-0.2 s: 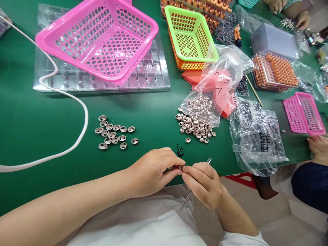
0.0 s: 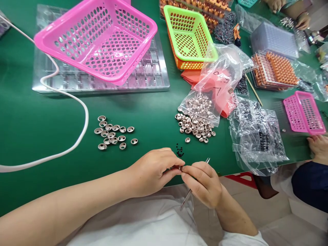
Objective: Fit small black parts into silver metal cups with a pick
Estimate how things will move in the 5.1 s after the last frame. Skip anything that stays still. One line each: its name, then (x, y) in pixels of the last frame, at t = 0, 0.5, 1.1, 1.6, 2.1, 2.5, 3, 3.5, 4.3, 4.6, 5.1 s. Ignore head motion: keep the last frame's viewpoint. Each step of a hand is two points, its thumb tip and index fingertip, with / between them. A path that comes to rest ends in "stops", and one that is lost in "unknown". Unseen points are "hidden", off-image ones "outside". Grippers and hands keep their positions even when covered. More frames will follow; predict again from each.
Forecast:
metal tweezers: (195, 184) (194, 185) (226, 186) (223, 163) (211, 180) (210, 180) (211, 181) stops
silver metal cup: (181, 168) (180, 167) (182, 163) (181, 160) (179, 158) (180, 158) stops
left hand: (182, 170)/(186, 168) (180, 166)/(185, 166) (182, 166)/(187, 163) (180, 162)/(185, 159) (179, 161)/(183, 157) (179, 161)/(183, 156) (179, 162)/(183, 157) (179, 163)/(183, 158) stops
right hand: (188, 181)/(181, 178) (187, 181)/(179, 174) (216, 176)/(205, 167) (239, 167)/(222, 162) (198, 175)/(200, 174) (196, 176)/(199, 173) (198, 176)/(201, 174) (197, 177)/(196, 176) (198, 179)/(195, 179) (198, 178)/(199, 177) (198, 177)/(200, 176)

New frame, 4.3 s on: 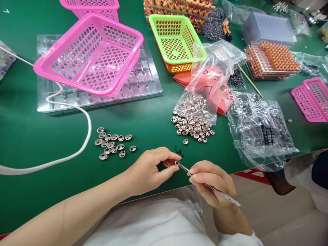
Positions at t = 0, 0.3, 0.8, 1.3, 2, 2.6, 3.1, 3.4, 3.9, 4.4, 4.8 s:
right hand: (197, 181)/(193, 181) (197, 179)/(196, 179) (197, 178)/(197, 177) (196, 179)/(194, 178) (196, 178)/(196, 178) (197, 178)/(195, 177) (196, 181)/(192, 182) (197, 184)/(190, 185) (196, 181)/(189, 182) (199, 177)/(198, 176) (195, 176)/(195, 175)

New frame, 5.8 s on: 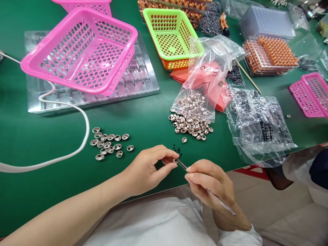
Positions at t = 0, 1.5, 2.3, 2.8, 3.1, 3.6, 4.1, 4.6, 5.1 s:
metal tweezers: (207, 188) (207, 191) (208, 186) (208, 186) (208, 186) (212, 177) (208, 177) (210, 175) (228, 185)
right hand: (194, 177)/(189, 179) (194, 180)/(189, 181) (195, 177)/(189, 178) (194, 177)/(190, 177) (195, 177)/(189, 178) (196, 173)/(194, 172) (194, 173)/(191, 172) (195, 171)/(194, 170) (209, 173)/(200, 169)

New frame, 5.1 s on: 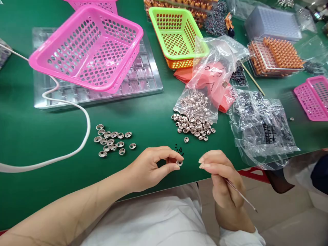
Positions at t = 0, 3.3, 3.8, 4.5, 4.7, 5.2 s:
metal tweezers: (231, 186) (197, 193) (228, 167) (223, 155) stops
silver metal cup: (179, 163) (180, 171) (179, 167) (125, 140) stops
left hand: (179, 164)/(183, 163) (178, 172)/(184, 172) (178, 170)/(184, 169) (127, 140)/(127, 137) (153, 143)/(152, 132) (186, 142)/(185, 140)
right hand: (211, 173)/(203, 169) (187, 187)/(178, 186) (206, 157)/(207, 158) (232, 151)/(215, 148) (228, 152)/(215, 154) (214, 152)/(212, 150)

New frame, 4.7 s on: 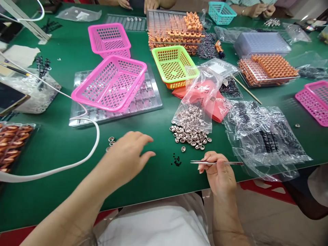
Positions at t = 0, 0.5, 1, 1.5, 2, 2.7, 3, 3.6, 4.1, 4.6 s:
metal tweezers: (217, 163) (216, 162) (204, 166) (198, 160) (205, 166) (202, 166) stops
silver metal cup: (183, 149) (184, 149) (170, 155) (167, 151) (166, 150) (166, 151) (166, 152) (166, 151) (165, 151) (163, 149)
left hand: (153, 152)/(152, 142) (184, 152)/(183, 150) (168, 157)/(174, 154) (167, 155)/(171, 153) (165, 153)/(169, 152) (166, 154)/(170, 153) (166, 154)/(170, 153) (167, 154)/(170, 153) (166, 154)/(169, 153) (163, 152)/(166, 150)
right hand: (221, 160)/(209, 162) (209, 160)/(206, 158) (194, 166)/(192, 161) (187, 161)/(187, 156) (194, 165)/(194, 162) (192, 165)/(191, 163) (191, 166)/(190, 165) (191, 166)/(191, 163) (191, 167)/(191, 165) (191, 167)/(191, 165)

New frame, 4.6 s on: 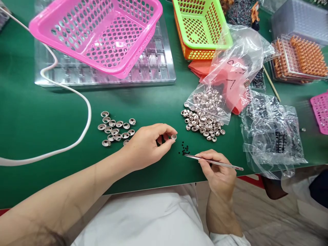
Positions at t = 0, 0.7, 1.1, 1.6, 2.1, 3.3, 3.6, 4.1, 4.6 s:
metal tweezers: (214, 162) (213, 163) (211, 165) (212, 165) (213, 164) (220, 173) (219, 174) (218, 175) (216, 180)
silver metal cup: (174, 137) (174, 137) (174, 138) (176, 141) (176, 141) (184, 154) stops
left hand: (173, 139)/(175, 138) (174, 140)/(176, 139) (174, 140)/(176, 139) (174, 143)/(178, 142) (174, 143)/(177, 141) (183, 157)/(188, 154) (182, 157)/(188, 154) (181, 157)/(187, 155) (182, 157)/(185, 158)
right hand: (201, 160)/(202, 158) (200, 161)/(201, 159) (197, 163)/(199, 161) (198, 163)/(199, 160) (199, 162)/(201, 160) (203, 166)/(207, 167) (201, 166)/(204, 166) (199, 167)/(201, 167) (198, 171)/(197, 170)

